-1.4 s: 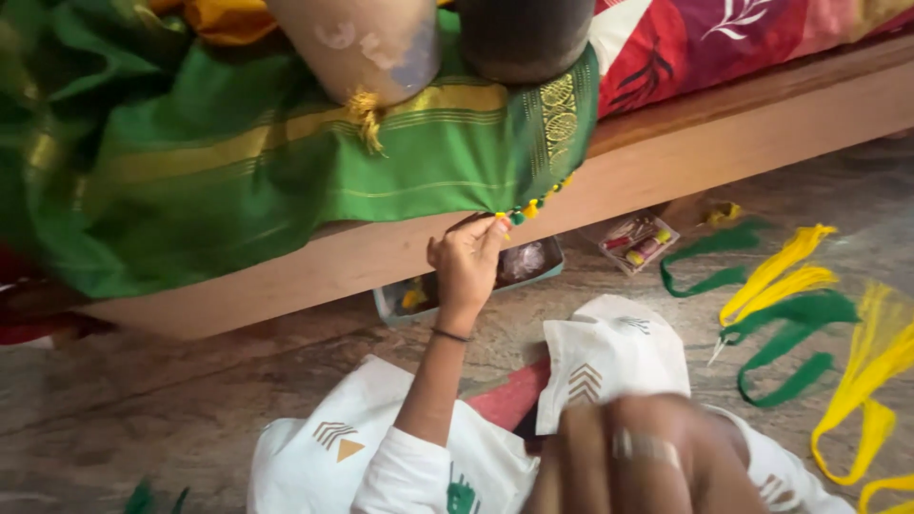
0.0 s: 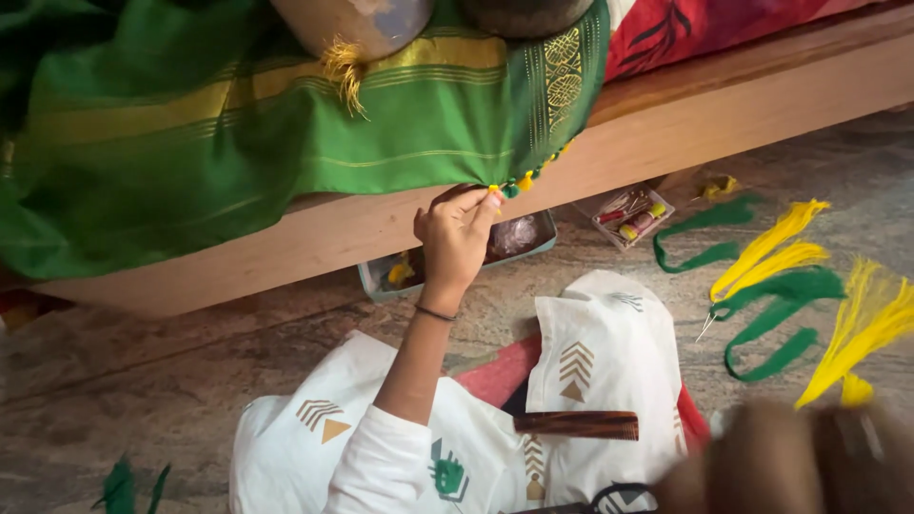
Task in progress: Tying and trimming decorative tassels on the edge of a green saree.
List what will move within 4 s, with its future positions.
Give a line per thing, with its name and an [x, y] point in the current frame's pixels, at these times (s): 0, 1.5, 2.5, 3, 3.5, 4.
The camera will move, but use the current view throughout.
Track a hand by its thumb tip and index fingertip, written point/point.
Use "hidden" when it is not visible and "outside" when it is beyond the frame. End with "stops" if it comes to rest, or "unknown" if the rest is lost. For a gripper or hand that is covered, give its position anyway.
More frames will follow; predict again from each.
left hand: [495, 192]/[498, 193] [504, 204]/[511, 208] [498, 210]/[495, 203] stops
right hand: [736, 496]/[724, 481] [527, 204]/[517, 191] [480, 183]/[471, 177] [516, 212]/[512, 204] [479, 189]/[481, 182] [516, 204]/[506, 195]

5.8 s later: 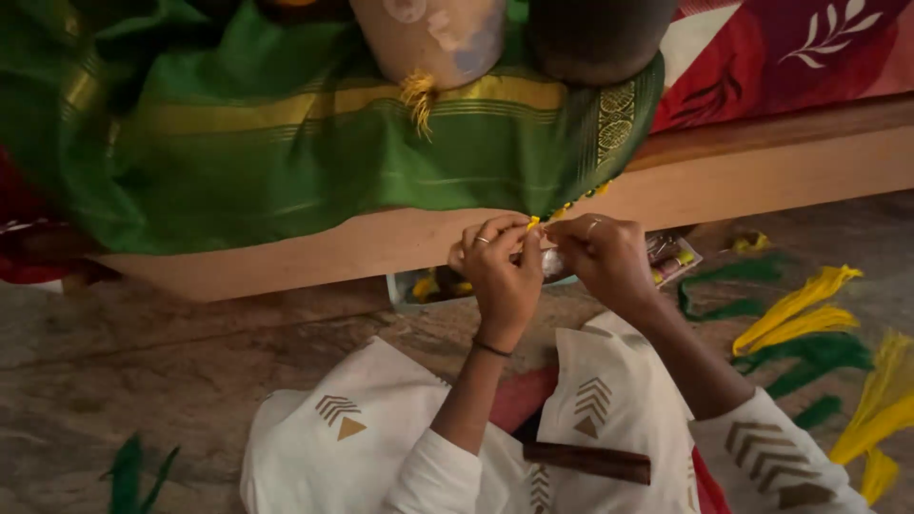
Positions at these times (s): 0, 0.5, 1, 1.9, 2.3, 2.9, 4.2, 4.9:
small yellow tassel: [534, 223] [543, 205] [540, 207] [543, 209] [547, 206] [554, 201] hidden [552, 222]
thin gold tying thread: hidden hidden hidden [539, 259] [523, 222] [544, 235] hidden hidden
left hand: [535, 231]/[533, 229] [544, 213]/[540, 213] [541, 214]/[536, 215] [535, 204]/[531, 204] [544, 210]/[540, 207] [545, 200]/[541, 202] [541, 208]/[541, 204] [534, 209]/[527, 206]
right hand: [562, 236]/[553, 225] [564, 224]/[560, 209] [558, 211]/[550, 208] [558, 211]/[560, 211] [562, 204]/[564, 203] [562, 207]/[565, 207] [557, 213]/[557, 216] [547, 209]/[544, 201]

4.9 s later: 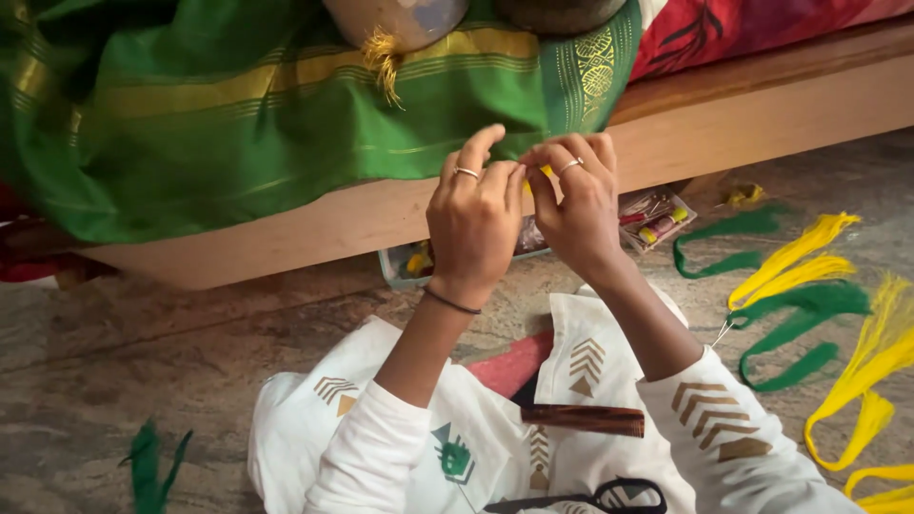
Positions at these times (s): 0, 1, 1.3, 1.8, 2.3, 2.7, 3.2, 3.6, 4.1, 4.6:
black-handled scissors: [588, 500] [588, 500] [588, 500] [588, 500] [588, 500] [588, 500] [642, 422] [679, 367] [668, 283] [672, 280]
green saree with gold border: [293, 100] [284, 103] [289, 101] [299, 105] [311, 117] [322, 108] stops
small yellow tassel: [537, 178] [517, 177] [530, 178] [549, 186] [550, 183] [545, 172] [540, 165] [551, 166] [547, 174] [555, 176]
left hand: [518, 166]/[510, 164] [508, 170]/[507, 168] [514, 171]/[510, 168] [530, 148]/[555, 173] [532, 142]/[536, 171] [527, 178]/[521, 169] [559, 169]/[526, 172] [533, 173]/[530, 171] [521, 179]/[526, 183] [531, 183]/[534, 185]
right hand: [532, 166]/[528, 158] [524, 187]/[528, 178] [551, 175]/[554, 169] [565, 155]/[564, 150] [560, 157]/[563, 153] [582, 348]/[586, 347] outside [664, 418]/[668, 412] [665, 338]/[674, 353] [662, 328]/[678, 347]

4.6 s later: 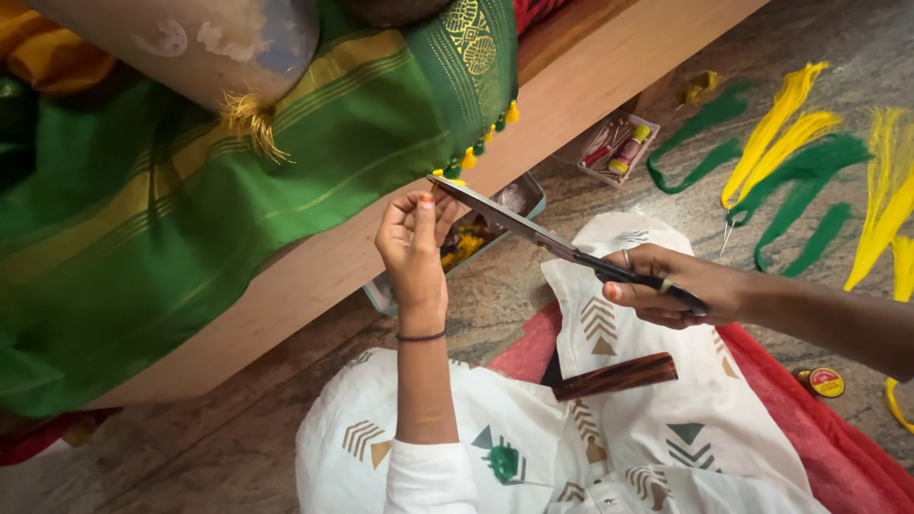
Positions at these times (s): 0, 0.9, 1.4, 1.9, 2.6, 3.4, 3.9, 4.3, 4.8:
black-handled scissors: [574, 256] [601, 265] [587, 254] [536, 170] [539, 164] [525, 171] [515, 165] [583, 246] [643, 425]
thin gold tying thread: hidden hidden hidden hidden [440, 214] [437, 216] [432, 228] [441, 227] [560, 411]
left hand: [424, 198]/[429, 198] [417, 270]/[419, 264] [424, 253]/[420, 261] [449, 219]/[449, 206] [446, 238]/[454, 234] [442, 240]/[451, 234] [428, 249]/[433, 241] [429, 261]/[433, 251] [540, 407]/[539, 409]
right hand: [606, 291]/[632, 301] [635, 301]/[661, 310] [636, 287]/[661, 291] [632, 202]/[643, 156] [642, 164]/[611, 126] [626, 158]/[605, 129] [620, 139]/[601, 116] [642, 251]/[625, 230] [709, 427]/[692, 419]

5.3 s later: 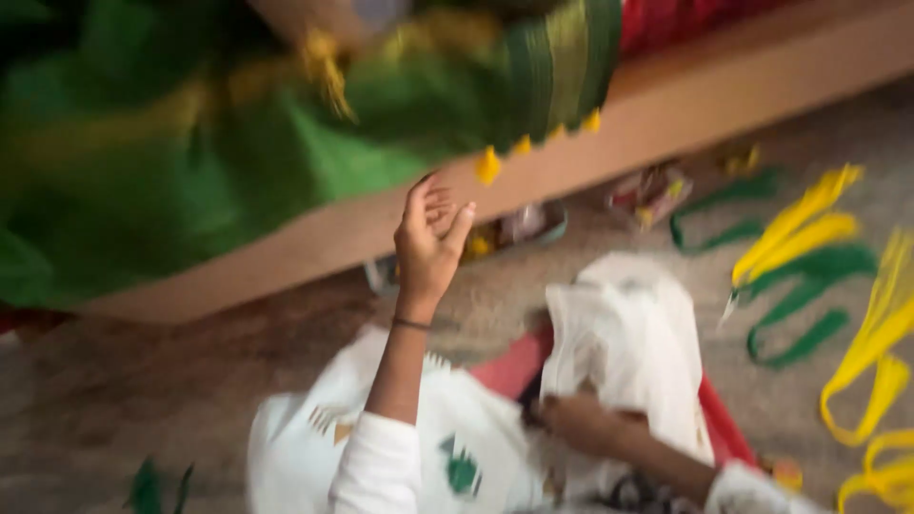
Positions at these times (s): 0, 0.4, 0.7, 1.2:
brown comb: [576, 297] [553, 202] [603, 133] hidden
green saree with gold border: [257, 136] [244, 130] [233, 118] [238, 118]
left hand: [474, 215]/[458, 189] [470, 163]/[482, 167] [473, 170]/[484, 170] [477, 170]/[488, 177]
right hand: [557, 417]/[544, 403] [560, 242]/[545, 229] [537, 199]/[506, 177] [555, 224]/[521, 213]

